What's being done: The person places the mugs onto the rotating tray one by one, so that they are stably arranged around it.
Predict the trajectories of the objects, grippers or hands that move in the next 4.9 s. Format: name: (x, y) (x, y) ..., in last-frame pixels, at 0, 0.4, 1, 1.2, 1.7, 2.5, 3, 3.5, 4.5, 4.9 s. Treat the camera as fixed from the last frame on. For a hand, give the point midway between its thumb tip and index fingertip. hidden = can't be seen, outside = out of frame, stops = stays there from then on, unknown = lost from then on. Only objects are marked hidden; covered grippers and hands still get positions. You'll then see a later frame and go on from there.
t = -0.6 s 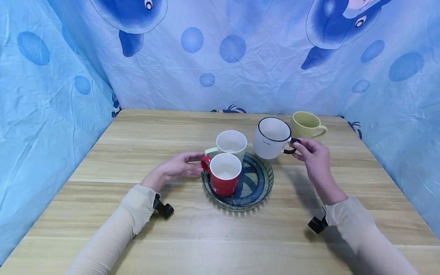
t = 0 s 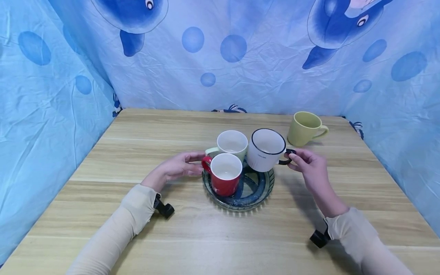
white mug with black rim: (266, 150) (264, 154) (261, 161) stops
right hand: (286, 153) (284, 158) (281, 163) (281, 164) (280, 161) (275, 151) (275, 150) (270, 143) (255, 138) (252, 136)

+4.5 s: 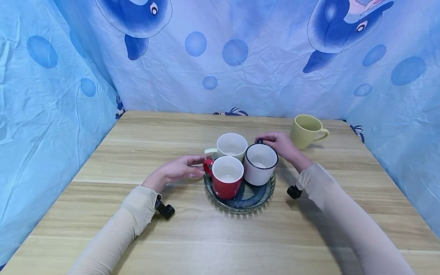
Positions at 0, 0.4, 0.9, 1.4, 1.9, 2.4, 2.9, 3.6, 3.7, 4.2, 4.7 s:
white mug with black rim: (261, 164) (261, 163) (260, 164) (261, 164) (260, 163) (260, 162) (259, 159) (257, 157) (257, 157) (255, 155) (254, 155)
red mug: (228, 177) (228, 177) (228, 177) (228, 177) (228, 177) (228, 178) (230, 180) (232, 181) (233, 181) (235, 183) (237, 183)
pale mint mug: (232, 150) (232, 150) (232, 150) (232, 150) (232, 150) (230, 150) (228, 151) (226, 153) (225, 153) (223, 154) (222, 155)
right hand: (256, 140) (253, 139) (250, 140) (250, 141) (256, 138) (283, 124) (317, 115) (330, 130) (328, 130) (323, 135) (321, 139)

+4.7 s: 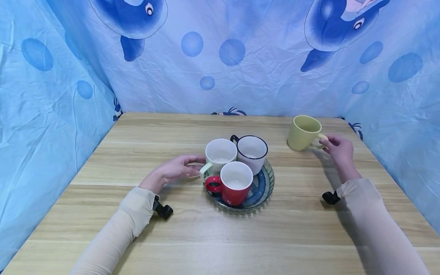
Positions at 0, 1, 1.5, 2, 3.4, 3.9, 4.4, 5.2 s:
yellow-green mug: (305, 133) (298, 145) (288, 159) (278, 167) (273, 170) stops
right hand: (319, 138) (319, 151) (312, 164) (300, 172) (293, 164) (290, 160) (286, 155) (282, 154)

